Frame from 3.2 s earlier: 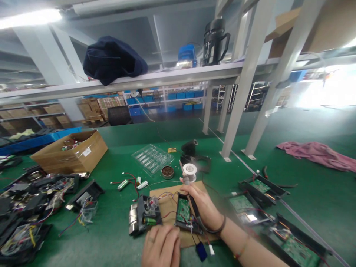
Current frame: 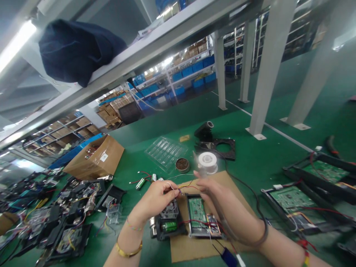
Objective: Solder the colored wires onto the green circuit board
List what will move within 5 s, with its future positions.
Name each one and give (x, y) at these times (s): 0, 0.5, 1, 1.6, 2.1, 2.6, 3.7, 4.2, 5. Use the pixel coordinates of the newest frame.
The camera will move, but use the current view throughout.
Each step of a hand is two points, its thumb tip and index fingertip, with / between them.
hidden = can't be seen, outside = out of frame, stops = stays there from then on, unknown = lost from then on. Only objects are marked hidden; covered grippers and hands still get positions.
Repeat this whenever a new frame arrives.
soldering iron: (209, 194) (215, 192) (198, 197) (213, 189) (200, 194) (204, 191) (201, 196) (213, 187) (196, 191)
thin colored wires: (182, 187) (185, 193) (185, 194) (191, 195) (188, 196) (187, 197) (190, 197) (191, 196) (188, 196)
left hand: (179, 192)/(180, 197) (182, 196)/(182, 199) (184, 198)/(186, 201) (185, 197)/(188, 202) (179, 198)/(187, 201) (182, 198)/(187, 202) (182, 201)/(190, 204) (184, 198)/(189, 203) (185, 198)/(187, 200)
right hand: (203, 192)/(194, 185) (206, 191)/(200, 183) (193, 197)/(185, 196) (206, 188)/(203, 188) (198, 192)/(192, 194) (195, 192)/(196, 192) (203, 201)/(193, 199) (203, 184)/(201, 186) (195, 192)/(187, 195)

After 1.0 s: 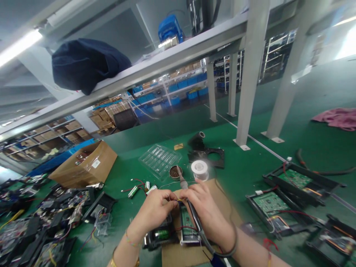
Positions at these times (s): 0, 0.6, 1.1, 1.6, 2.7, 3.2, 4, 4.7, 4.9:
soldering iron: (189, 202) (203, 194) (191, 199) (195, 196) (193, 201) (203, 191) (188, 196) (185, 197) (191, 197)
right hand: (185, 202)/(177, 201) (197, 193)/(194, 193) (189, 197)/(184, 199) (187, 197)/(188, 197) (194, 206)/(185, 203) (195, 189)/(192, 191) (187, 197)/(179, 199) (186, 200)/(179, 205) (188, 198)/(184, 206)

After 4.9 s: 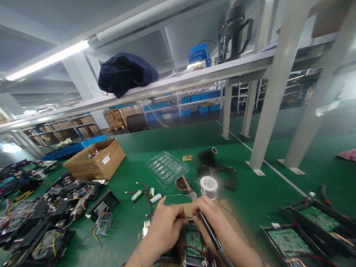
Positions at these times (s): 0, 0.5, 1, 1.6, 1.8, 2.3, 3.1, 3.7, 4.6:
soldering iron: (200, 214) (203, 210) (205, 209) (200, 219) (202, 219) (210, 212) (198, 218) (209, 212) (207, 215)
left hand: (182, 220)/(184, 225) (181, 218)/(181, 225) (181, 216)/(180, 221) (179, 211)/(181, 218) (178, 213)/(181, 219) (179, 211)/(180, 218) (184, 218)/(188, 228) (183, 218)/(183, 227) (183, 219)/(185, 227)
right hand: (197, 214)/(193, 222) (199, 208)/(196, 211) (199, 205)/(198, 210) (194, 217)/(191, 222) (198, 218)/(197, 223) (202, 209)/(200, 210) (196, 219)/(193, 223) (208, 212)/(203, 211) (204, 214)/(200, 219)

